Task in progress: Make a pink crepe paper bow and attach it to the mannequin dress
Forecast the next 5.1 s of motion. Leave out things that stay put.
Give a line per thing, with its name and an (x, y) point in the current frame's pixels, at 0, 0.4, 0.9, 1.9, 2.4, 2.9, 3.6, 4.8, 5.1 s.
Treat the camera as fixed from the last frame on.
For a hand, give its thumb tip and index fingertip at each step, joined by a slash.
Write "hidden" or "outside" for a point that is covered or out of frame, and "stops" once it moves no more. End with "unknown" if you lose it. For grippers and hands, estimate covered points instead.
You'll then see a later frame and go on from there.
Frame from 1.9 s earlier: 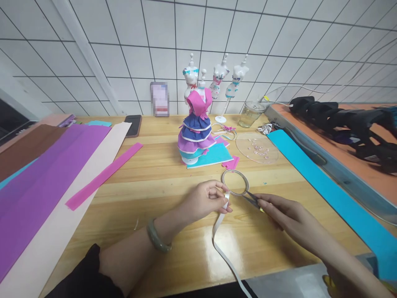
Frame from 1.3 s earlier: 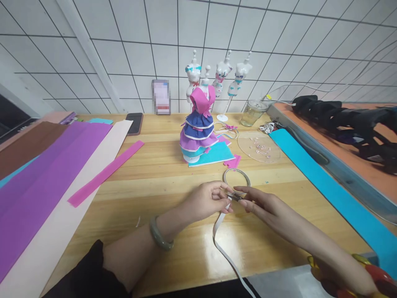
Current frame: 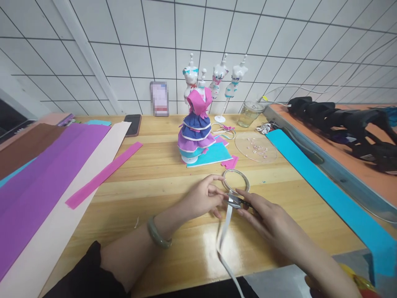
yellow and black thread snips: (239, 203) (231, 210) (228, 212) (254, 204) stops
thin tape roll: (236, 181) (236, 181) (236, 181) (229, 181) (235, 181) hidden hidden (221, 182) (221, 182)
long white tape strip: (220, 250) (232, 251) (232, 251) (245, 236) (227, 237) (226, 235) (223, 234) stops
left hand: (229, 199)/(226, 181) (228, 198)/(224, 182) (229, 200)/(224, 179) (213, 187)/(221, 175) (210, 180)/(214, 170) (209, 178)/(216, 173) (206, 173)/(205, 165) (181, 158)/(180, 166) (182, 158)/(182, 163)
right hand: (243, 212)/(235, 194) (241, 218)/(231, 207) (241, 221)/(229, 208) (249, 199)/(243, 189) (245, 194)/(234, 189) (218, 174)/(213, 177) (216, 177)/(214, 181) (184, 160)/(182, 161) (183, 159)/(183, 163)

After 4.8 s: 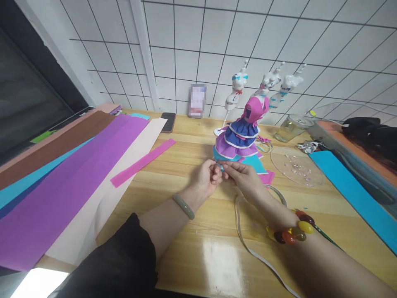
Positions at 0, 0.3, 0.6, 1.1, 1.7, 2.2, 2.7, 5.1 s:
left hand: (217, 162)/(216, 169) (217, 162)/(218, 167) (220, 162)/(219, 165) (221, 162)/(217, 165) (219, 162)/(216, 166) (218, 161)/(216, 166) (217, 161)/(214, 166) (226, 170)/(224, 171)
right hand: (223, 165)/(217, 164) (222, 164)/(219, 167) (222, 164)/(223, 171) (226, 165)/(224, 168) (225, 165)/(220, 161) (227, 165)/(225, 165) (259, 165)/(251, 163) (262, 177)/(263, 183)

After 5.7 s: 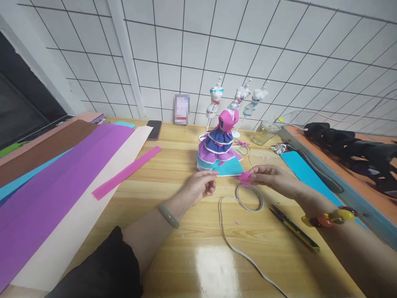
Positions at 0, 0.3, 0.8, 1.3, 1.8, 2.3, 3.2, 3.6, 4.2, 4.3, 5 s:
small pink paper bow: (246, 178) (232, 189) (230, 183) (229, 183) (230, 184) (230, 185) (226, 184) (226, 184) (226, 181) (226, 181) (202, 171)
pink crepe paper scrap: (248, 176) (248, 176) (248, 176) (248, 176) (248, 176) (248, 176) (238, 176) (240, 178) (243, 178) (244, 178) (247, 179)
left hand: (218, 177)/(220, 174) (236, 191)/(233, 191) (229, 185)/(228, 186) (229, 182)/(234, 183) (230, 181)/(234, 186) (234, 189)/(236, 187) (226, 189)/(228, 190) (227, 189)/(229, 184) (221, 181)/(217, 176) (210, 175)/(207, 171) (197, 167)/(197, 165)
right hand: (251, 178)/(248, 179) (238, 189)/(236, 190) (234, 183)/(230, 187) (236, 193)/(228, 186) (235, 191)/(230, 188) (236, 190)/(230, 189) (243, 175)/(242, 182) (245, 178)/(245, 181) (228, 181)/(227, 174) (228, 181)/(227, 179) (204, 170)/(205, 169)

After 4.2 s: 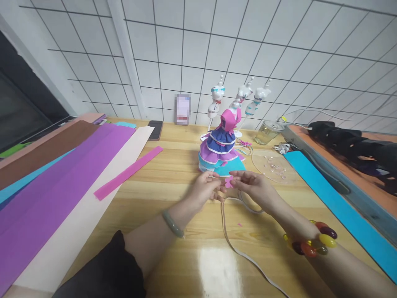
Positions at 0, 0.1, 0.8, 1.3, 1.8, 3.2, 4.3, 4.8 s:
mannequin in tiered paper dress: (221, 139) (221, 139) (221, 139) (221, 139) (221, 139) (221, 139) (196, 140) (192, 138)
small pink paper bow: (228, 181) (229, 182) (203, 171) (200, 168) (202, 167) hidden hidden hidden
left hand: (223, 182)/(219, 176) (212, 176)/(209, 172) (199, 167)/(198, 166) (198, 166)/(197, 166) (199, 165)/(199, 165) (242, 100)/(228, 88) (225, 94)/(214, 94) (214, 94)/(207, 94)
right hand: (231, 182)/(229, 175) (230, 182)/(229, 180) (206, 171)/(207, 169) (202, 166)/(207, 167) (208, 171)/(212, 172) unknown

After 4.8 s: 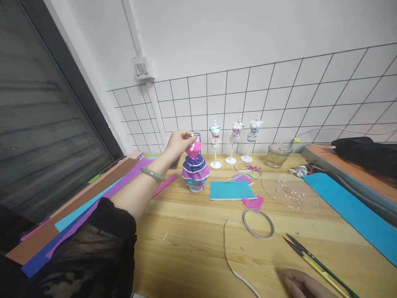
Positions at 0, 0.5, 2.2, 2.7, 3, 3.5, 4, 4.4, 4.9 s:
small purple paper square: (243, 179) (243, 179) (243, 179) (250, 172) (255, 167) (220, 209) (212, 211) (214, 218) (211, 214)
left hand: (198, 138)/(197, 137) (193, 137)/(189, 125) (187, 197)/(191, 198) (194, 204)/(199, 206) (197, 205)/(201, 207) (218, 205)/(228, 207) (214, 210)/(219, 209) (216, 219)/(220, 216) (214, 210)/(218, 211)

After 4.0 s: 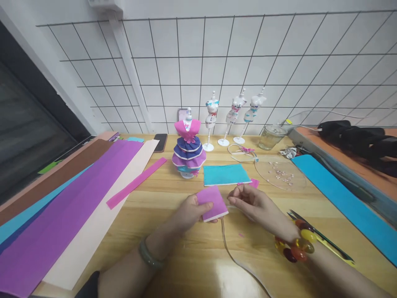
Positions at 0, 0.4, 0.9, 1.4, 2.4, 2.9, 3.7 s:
small purple paper square: (212, 203) (214, 210) (211, 206) (215, 223) (214, 205) (211, 203) (211, 202)
left hand: (217, 203)/(220, 200) (219, 213)/(221, 206) (215, 203)/(218, 201) (219, 214)/(218, 196) (209, 194)/(205, 184) (211, 200)/(206, 185) (211, 200)/(207, 186)
right hand: (232, 198)/(234, 202) (224, 201)/(230, 205) (224, 204)/(224, 205) (221, 210)/(219, 203) (223, 204)/(222, 191) (223, 206)/(220, 193) (223, 202)/(220, 190)

